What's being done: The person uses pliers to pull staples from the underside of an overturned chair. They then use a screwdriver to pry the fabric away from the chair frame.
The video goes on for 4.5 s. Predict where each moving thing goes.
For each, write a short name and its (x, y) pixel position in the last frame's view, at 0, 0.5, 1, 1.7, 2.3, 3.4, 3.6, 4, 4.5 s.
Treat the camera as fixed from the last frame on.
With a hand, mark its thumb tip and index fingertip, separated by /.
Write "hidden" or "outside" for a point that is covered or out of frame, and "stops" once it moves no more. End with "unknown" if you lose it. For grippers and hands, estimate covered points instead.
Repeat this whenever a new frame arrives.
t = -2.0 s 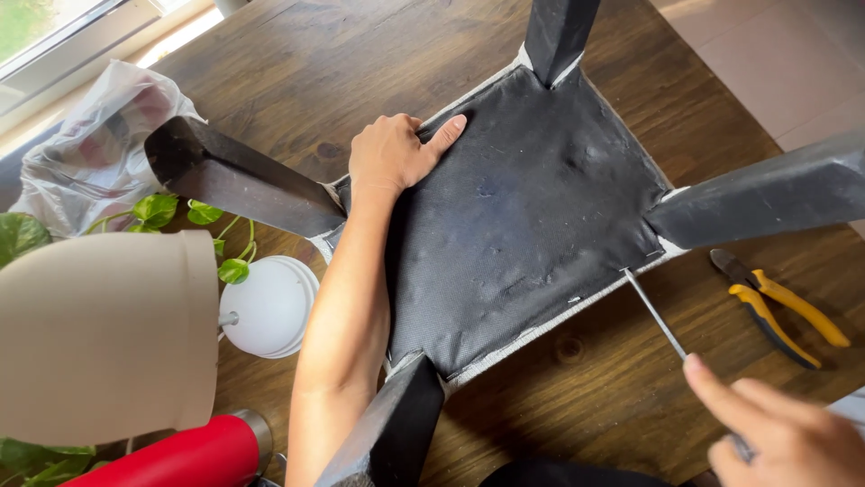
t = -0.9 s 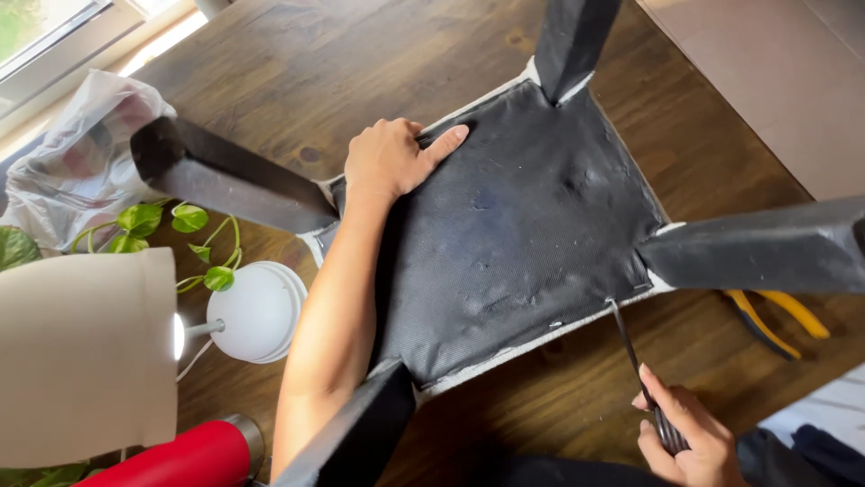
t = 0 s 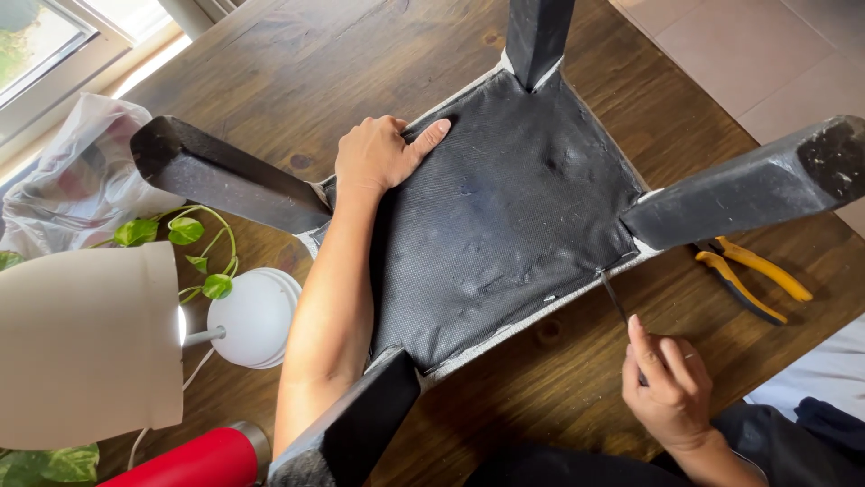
screwdriver with dark handle: (630, 330) (700, 331) (727, 322) (711, 283) (676, 341) (690, 359) (696, 363) (702, 337) (654, 324)
left hand: (447, 121)/(394, 160) (448, 119)/(400, 161) (448, 120)/(398, 163) (451, 118)/(393, 157) (450, 118)/(401, 160) (457, 122)/(416, 149) (457, 124)/(424, 134) (462, 120)/(413, 156) (447, 117)/(401, 155)
right hand: (641, 341)/(635, 319) (723, 388)/(698, 323) (776, 377)/(728, 312) (782, 312)/(714, 275) (703, 382)/(681, 338) (720, 417)/(691, 353) (731, 419)/(697, 355) (761, 406)/(715, 329) (675, 362)/(657, 322)

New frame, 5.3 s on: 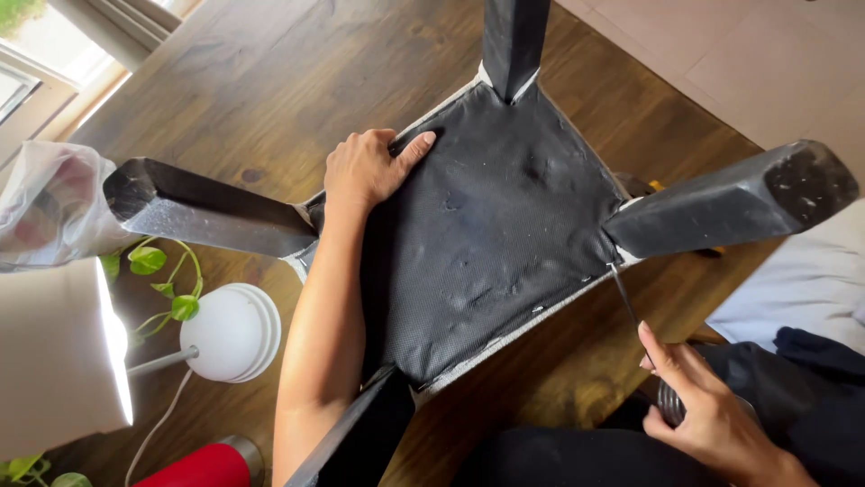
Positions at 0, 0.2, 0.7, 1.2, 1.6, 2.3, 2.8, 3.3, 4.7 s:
screwdriver with dark handle: (645, 341) (671, 363) (660, 381) (659, 331) (670, 419) (603, 423) (617, 393) (603, 399) (611, 412)
left hand: (431, 132)/(384, 168) (444, 145)/(396, 179) (443, 146)/(398, 178) (440, 146)/(393, 180) (439, 145)/(401, 172) (424, 148)/(385, 176) (421, 150)/(378, 185) (421, 148)/(395, 178) (421, 149)/(386, 186)
right hand: (658, 405)/(643, 326) (696, 424)/(677, 355) (651, 405)/(647, 395) (664, 336)/(668, 332) (665, 458)/(668, 409) (625, 467)/(599, 418) (642, 437)/(613, 384) (607, 433)/(597, 385) (620, 454)/(608, 405)

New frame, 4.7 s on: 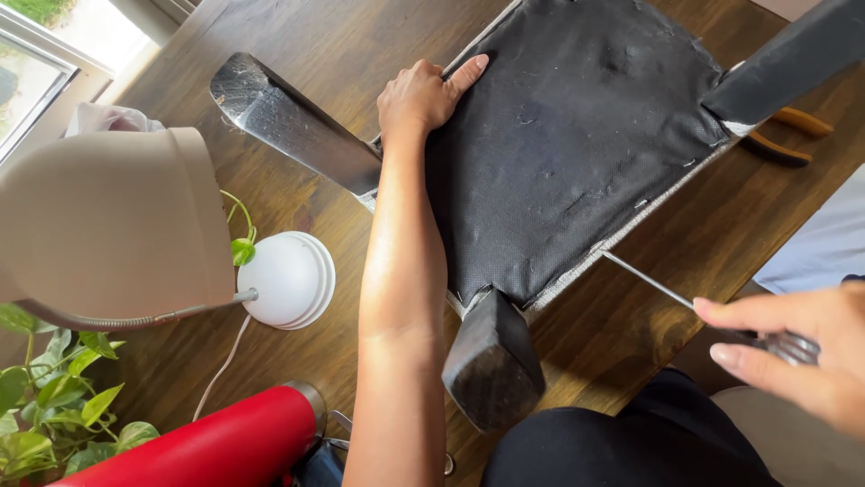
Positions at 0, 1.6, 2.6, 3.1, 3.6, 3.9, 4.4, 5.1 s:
screwdriver with dark handle: (705, 314) (659, 338) (713, 278) (698, 261) (686, 258) (679, 259) (674, 338) (672, 309)
right hand: (721, 354)/(700, 309) (660, 377)/(667, 339) (740, 303)/(704, 276) (707, 285)/(693, 260) (690, 279)/(683, 256) (688, 279)/(682, 266) (689, 393)/(671, 329) (677, 352)/(666, 308)

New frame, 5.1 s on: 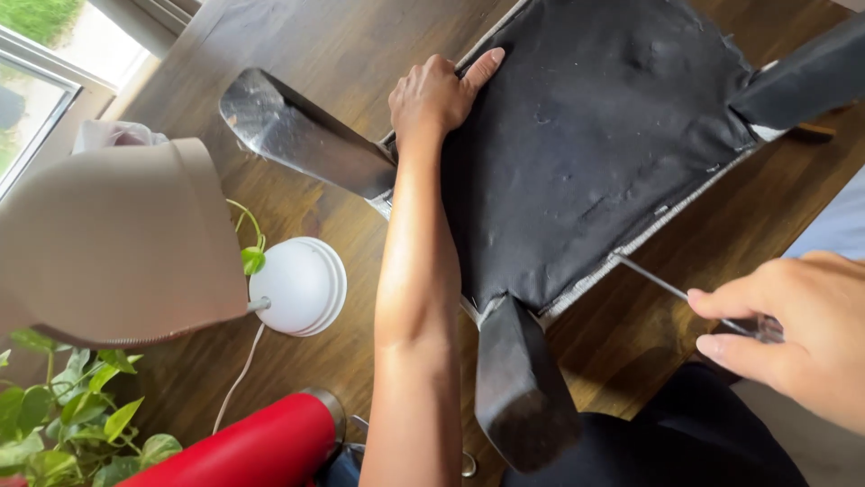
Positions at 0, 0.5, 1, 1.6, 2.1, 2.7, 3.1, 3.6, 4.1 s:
screwdriver with dark handle: (699, 303) (664, 347) (641, 341) (679, 345) (632, 320) (704, 349) (718, 336) (668, 333) (639, 316)
right hand: (706, 347)/(692, 302) (668, 404)/(665, 347) (638, 383)/(647, 341) (692, 393)/(681, 332) (621, 363)/(632, 323) (717, 385)/(714, 346) (743, 381)/(716, 328) (708, 374)/(680, 343) (640, 352)/(643, 328)

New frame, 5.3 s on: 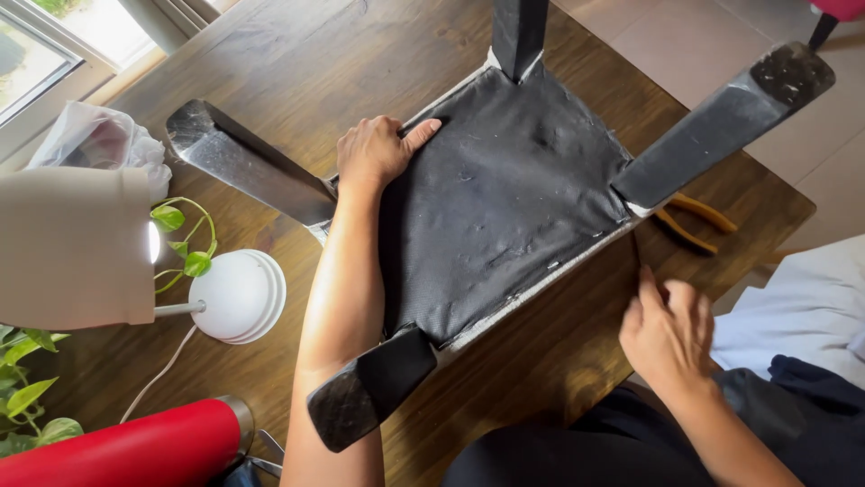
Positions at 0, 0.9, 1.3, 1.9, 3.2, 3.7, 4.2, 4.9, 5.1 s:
screwdriver with dark handle: (638, 262) (615, 293) stops
yellow-handled pliers: (692, 221) (737, 248) (664, 305) (673, 274) (665, 277) (630, 273) (627, 279) (641, 286) (629, 284)
left hand: (438, 119)/(397, 153) (556, 205)/(593, 198) (569, 203)/(618, 209) (577, 204)/(612, 213) (581, 212)/(610, 205) (583, 216)/(609, 204) (584, 215)/(610, 203) (594, 232)/(618, 202) (594, 233)/(604, 213)
right hand: (635, 308)/(643, 264) (712, 266)/(704, 262) (663, 330)/(640, 327) (664, 283)/(665, 315) (663, 292)/(640, 293) (653, 289)/(604, 302) (631, 281)/(608, 301) (653, 290)/(634, 314) (653, 286)/(639, 319)

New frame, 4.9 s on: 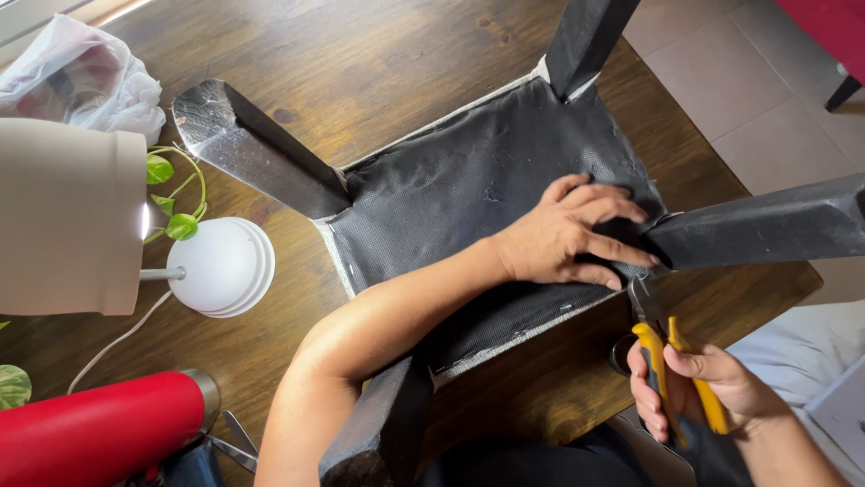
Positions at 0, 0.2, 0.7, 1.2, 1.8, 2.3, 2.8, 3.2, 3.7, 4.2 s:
yellow-handled pliers: (662, 352) (648, 346) (659, 366) (669, 399) (662, 347) (665, 342) (663, 340) (650, 328) (658, 334) (659, 334)
left hand: (620, 281)/(652, 256) (619, 282)/(632, 262) (620, 275)/(625, 260) (624, 262)/(627, 259) (625, 265)/(628, 262) (624, 265)/(628, 263) (618, 277)/(634, 262) (620, 272)/(631, 263) stops
right hand: (668, 353)/(641, 371) (667, 348)/(645, 376) (676, 386)/(608, 357) (667, 420)/(639, 394) (693, 378)/(649, 368) (698, 365)/(653, 366) (704, 350)/(628, 353) (679, 352)/(651, 355) (702, 338)/(617, 345) (703, 366)/(671, 391)

